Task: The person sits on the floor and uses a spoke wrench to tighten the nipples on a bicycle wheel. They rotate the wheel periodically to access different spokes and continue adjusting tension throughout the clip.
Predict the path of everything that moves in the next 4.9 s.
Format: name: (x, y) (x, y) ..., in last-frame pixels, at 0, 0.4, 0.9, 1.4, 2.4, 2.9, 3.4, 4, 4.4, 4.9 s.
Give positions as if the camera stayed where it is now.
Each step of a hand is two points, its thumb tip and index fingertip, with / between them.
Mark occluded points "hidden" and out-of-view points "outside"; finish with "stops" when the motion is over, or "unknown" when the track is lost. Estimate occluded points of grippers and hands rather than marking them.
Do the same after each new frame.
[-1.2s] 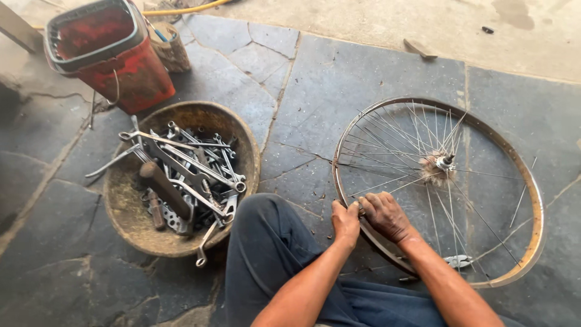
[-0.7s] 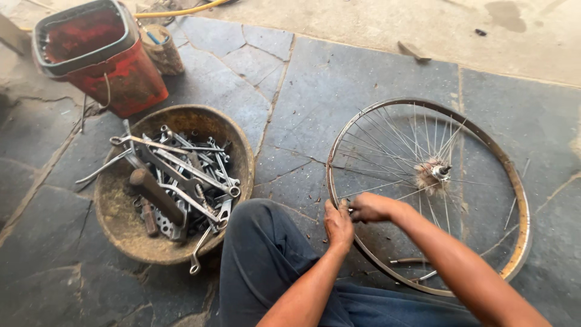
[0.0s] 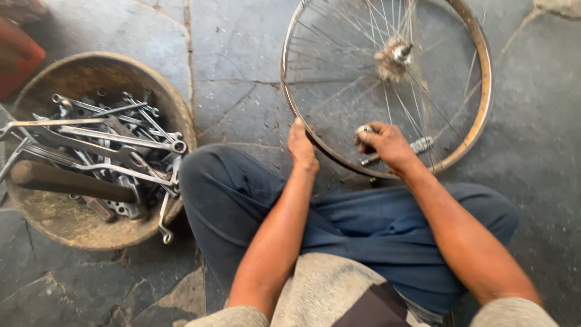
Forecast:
rusty spoked bicycle wheel: (393, 62) (402, 67) (403, 67) (405, 65) (410, 71) stops
small round metal spoke wrench: (365, 131) (362, 135) (357, 136) (357, 134) (336, 151) (333, 147) (336, 147) (326, 138) (321, 135) (321, 131)
left hand: (296, 113)/(305, 112) (298, 113)/(314, 116) (306, 121)/(325, 120) (308, 127)/(329, 128) (328, 154)/(343, 160) (324, 149)/(338, 155) (334, 138)/(325, 140) (320, 120)/(310, 122) (309, 114)/(307, 116) (310, 109)/(311, 113)
right hand: (360, 132)/(356, 135) (364, 125)/(357, 128) (357, 130)/(354, 126) (355, 132)/(353, 124) (339, 143)/(334, 142) (332, 137)/(332, 145) (331, 129)/(332, 142) (332, 133)/(328, 128) (315, 134)/(320, 134) (313, 123)/(323, 127)

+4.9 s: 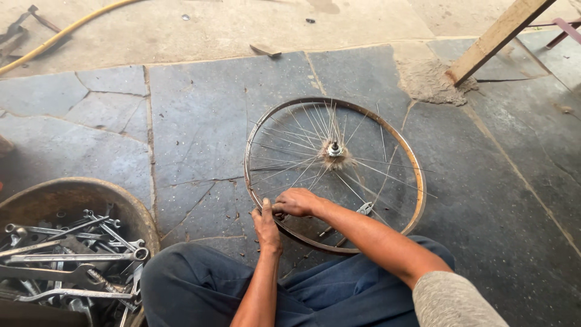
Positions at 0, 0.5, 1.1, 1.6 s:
left hand: (264, 197)/(266, 200) (262, 197)/(273, 198) (255, 205)/(280, 212) (258, 205)/(280, 213)
right hand: (269, 209)/(280, 210) (269, 216)/(265, 215) (298, 197)/(299, 205) (284, 216)/(282, 214)

